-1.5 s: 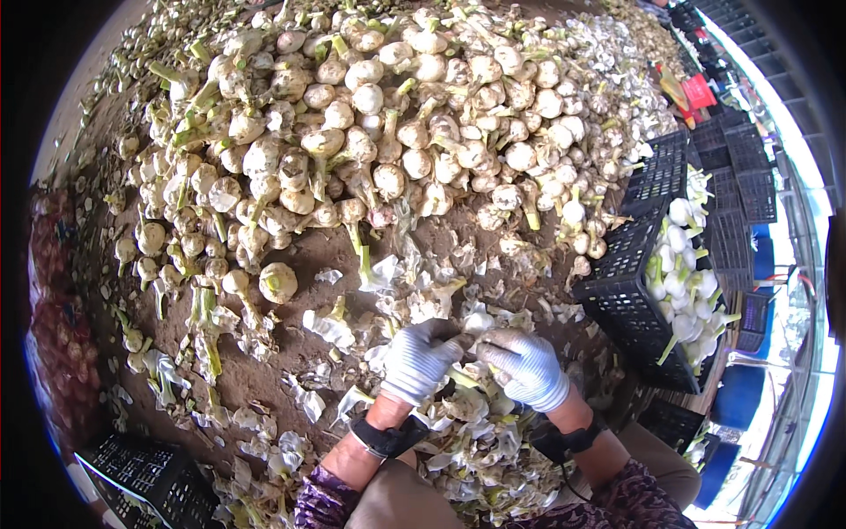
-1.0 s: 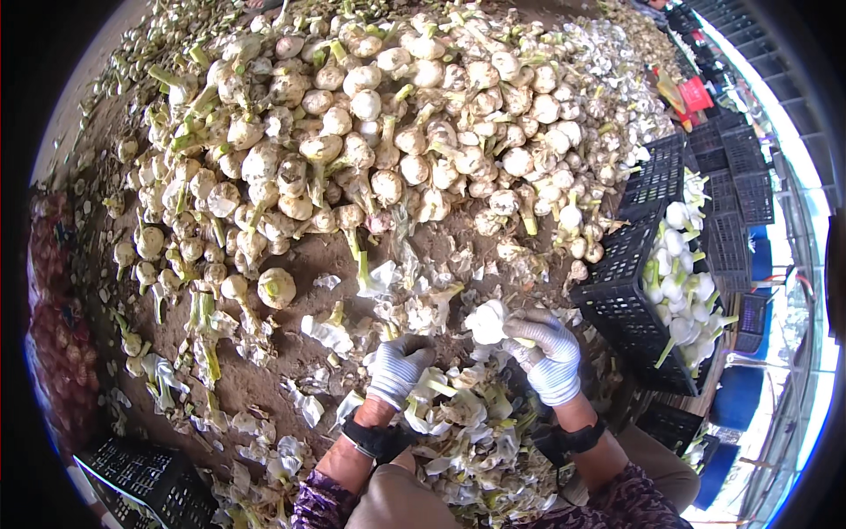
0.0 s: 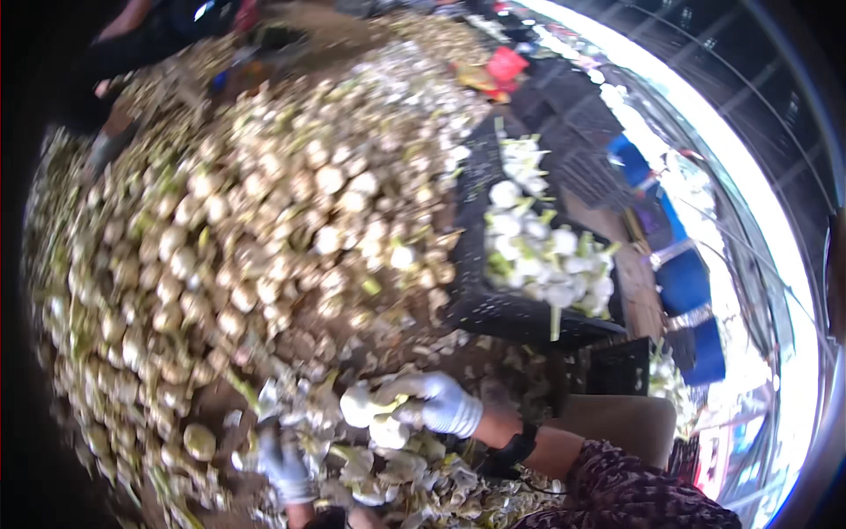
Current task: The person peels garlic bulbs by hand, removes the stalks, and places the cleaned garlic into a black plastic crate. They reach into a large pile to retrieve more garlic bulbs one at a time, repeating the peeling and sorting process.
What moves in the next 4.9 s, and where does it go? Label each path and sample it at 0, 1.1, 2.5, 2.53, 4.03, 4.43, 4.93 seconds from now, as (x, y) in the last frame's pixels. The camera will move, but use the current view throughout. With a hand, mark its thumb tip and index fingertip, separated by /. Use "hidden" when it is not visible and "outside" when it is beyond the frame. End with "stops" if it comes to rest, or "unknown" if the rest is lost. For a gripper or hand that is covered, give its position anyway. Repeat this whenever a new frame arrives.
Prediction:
large garlic bulb: (200, 442) (229, 438) (281, 448) (279, 449) (292, 430) (312, 426) (302, 418)
left hand: (290, 435)/(276, 423) (266, 445)/(241, 426) (304, 459)/(281, 429) (294, 457)/(279, 428) (279, 433)/(297, 411) (268, 447)/(242, 415) (313, 443)/(295, 424)
right hand: (402, 411)/(391, 395) (358, 435)/(345, 421) (313, 426)/(302, 413) (313, 428)/(303, 414) (315, 433)/(299, 410) (337, 396)/(332, 388) (342, 416)/(332, 400)

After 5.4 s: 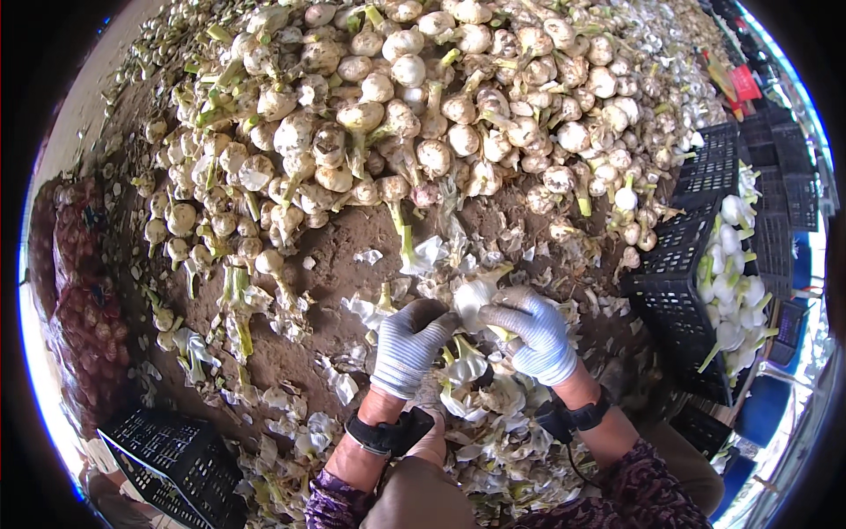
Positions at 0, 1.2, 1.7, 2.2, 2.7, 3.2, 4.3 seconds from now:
large garlic bulb: (473, 302) (539, 293) hidden hidden hidden hidden hidden
small white garlic bulb: (625, 198) (625, 198) (625, 198) (610, 183) (733, 172) hidden hidden
bunch of unpeeled garlic bulbs: hidden hidden hidden hidden hidden (338, 103) (353, 180)
left hand: (449, 319)/(448, 312) (418, 315)/(416, 310) (508, 425)/(513, 416) (451, 387)/(453, 368) (459, 412)/(462, 396) (229, 160)/(206, 148) (302, 160)/(320, 165)
right hand: (500, 331)/(484, 315) (582, 288)/(566, 288) (666, 247)/(653, 232) (606, 187)/(612, 180) (739, 172)/(744, 162) (503, 17)/(507, 1) (383, 112)/(401, 94)

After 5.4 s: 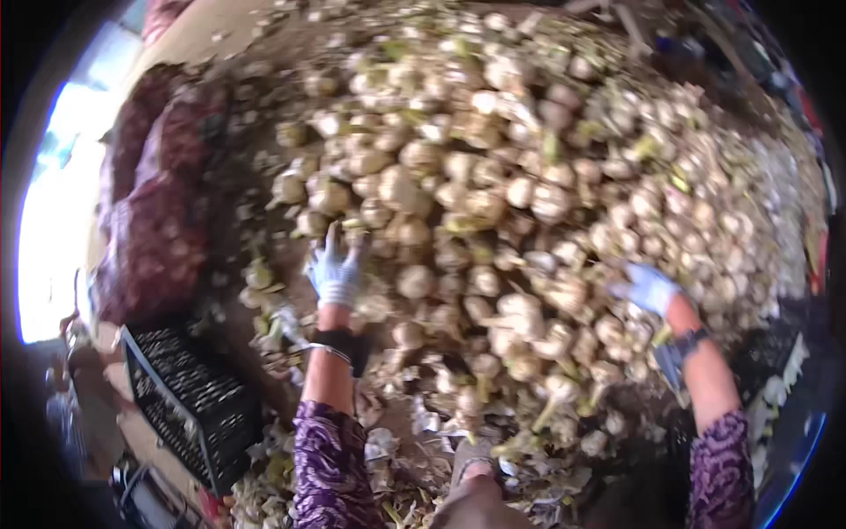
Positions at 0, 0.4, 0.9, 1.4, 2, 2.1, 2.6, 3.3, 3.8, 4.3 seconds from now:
bunch of unpeeled garlic bulbs: (486, 324) (547, 347) (595, 376) hidden hidden hidden hidden hidden hidden hidden
garlic bulb with stalk: hidden hidden (597, 436) (631, 521) outside outside outside outside outside outside
left hand: (379, 246)/(350, 232) (477, 295)/(459, 272) (532, 407)/(545, 373) outside/(650, 487) unknown
right hand: (617, 298)/(617, 270) (615, 325)/(614, 304) (588, 437)/(605, 422) outside/(680, 509) unknown

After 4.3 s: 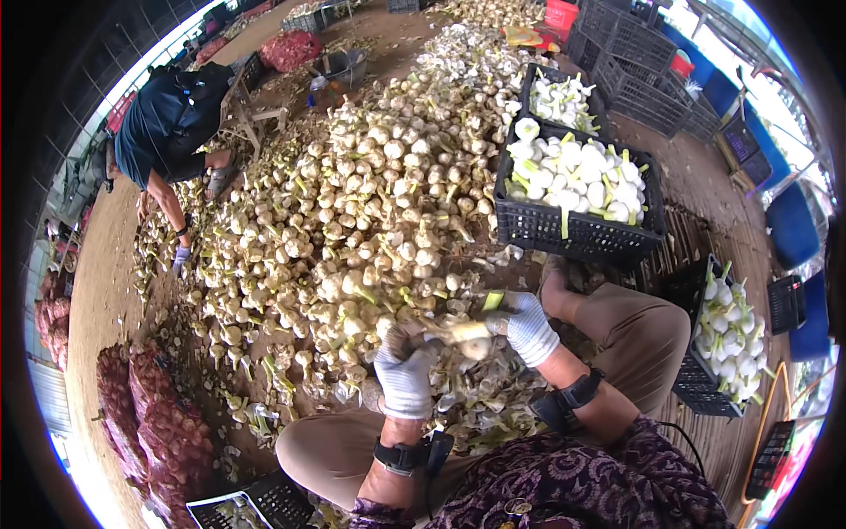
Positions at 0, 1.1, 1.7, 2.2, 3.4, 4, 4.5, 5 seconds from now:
garlic bulb with stalk: (473, 343) (575, 166) hidden hidden hidden hidden hidden hidden
garlic bulb with stalk: hidden hidden (416, 318) (411, 326) (401, 345) (409, 343) (412, 345) (415, 356)
left hand: (435, 345)/(424, 325) (476, 389)/(464, 380) (462, 397)/(457, 383) (457, 400)/(449, 385) (433, 362)/(412, 330) (436, 362)/(412, 329) (398, 343)/(425, 334) (395, 341)/(433, 342)
right hand: (481, 318)/(478, 312) (585, 150)/(583, 149) (473, 412)/(469, 401) (429, 354)/(424, 344) (444, 334)/(437, 315) (439, 335)/(434, 321) (449, 348)/(438, 326) (444, 344)/(431, 325)

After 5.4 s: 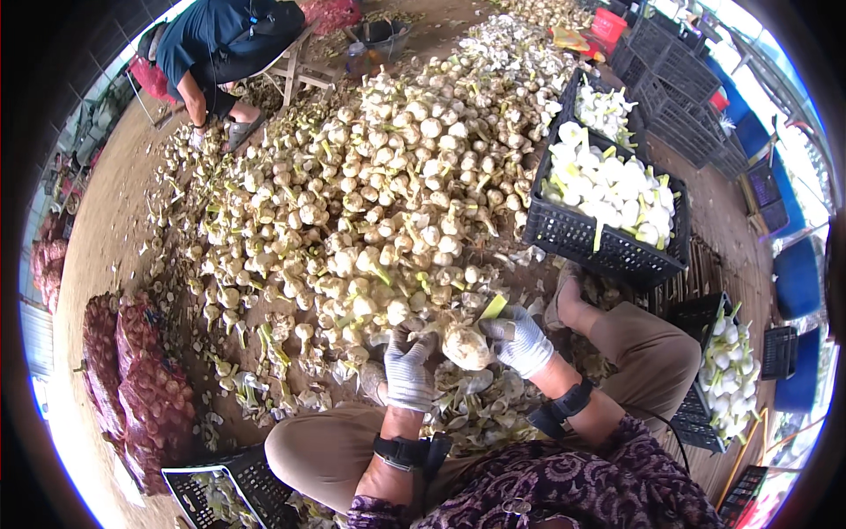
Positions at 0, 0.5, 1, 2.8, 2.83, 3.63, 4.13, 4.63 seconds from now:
garlic bulb with stalk: (465, 346) (473, 334) (480, 323) (625, 209) stops
garlic bulb with stalk: hidden hidden hidden (438, 298) (436, 299) (452, 344) (445, 345) (443, 357)
left hand: (426, 334)/(421, 321) (486, 387)/(490, 375) (482, 348)/(475, 350) (467, 382)/(462, 365) (462, 377)/(457, 359) (465, 355)/(441, 321) (416, 330)/(433, 321) (423, 337)/(440, 337)
right hand: (484, 321)/(476, 316) (483, 316)/(479, 310) (502, 306)/(499, 300) (429, 297)/(437, 292) (431, 295)/(438, 294) (461, 326)/(459, 311) (470, 341)/(462, 320) (461, 355)/(451, 340)

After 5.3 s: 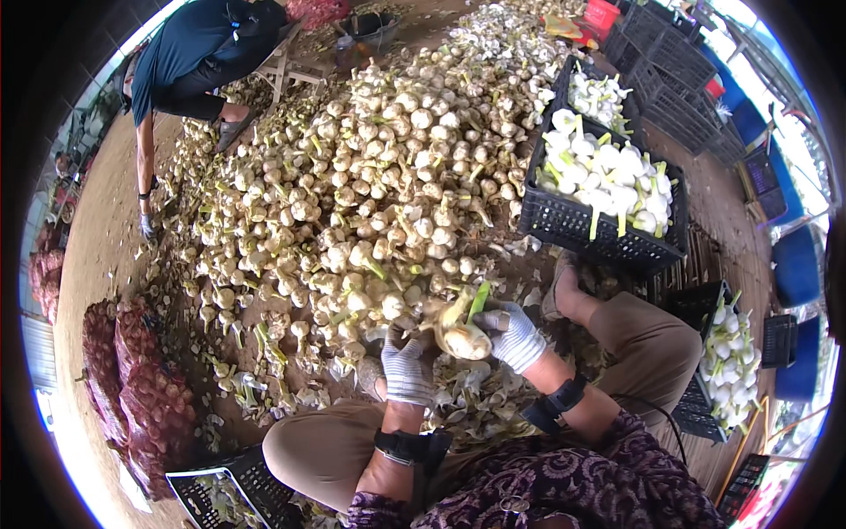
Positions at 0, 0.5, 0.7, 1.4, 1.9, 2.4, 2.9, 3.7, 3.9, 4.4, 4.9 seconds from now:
garlic bulb with stalk: (465, 341) (478, 318) (489, 302) (497, 300) (672, 221) stops
garlic bulb with stalk: hidden hidden hidden hidden hidden (420, 300) (418, 331) (437, 336) (436, 330) (439, 344) (456, 343)
left hand: (421, 332)/(413, 316) (481, 392)/(483, 375) (480, 383)/(482, 369) (481, 374)/(485, 362) (477, 373)/(470, 369) (472, 377)/(460, 371) (431, 338)/(418, 319) (424, 331)/(433, 325) (427, 329)/(434, 319) (414, 329)/(439, 333) (430, 332)/(426, 315)
right hand: (480, 317)/(467, 309) (490, 295)/(485, 290) (506, 286)/(499, 284) (531, 284)/(521, 282) (636, 218)/(631, 219) (433, 301)/(430, 280) (449, 329)/(438, 290) (456, 329)/(445, 298) (453, 333)/(448, 295) (458, 336)/(439, 313) (468, 328)/(462, 324)

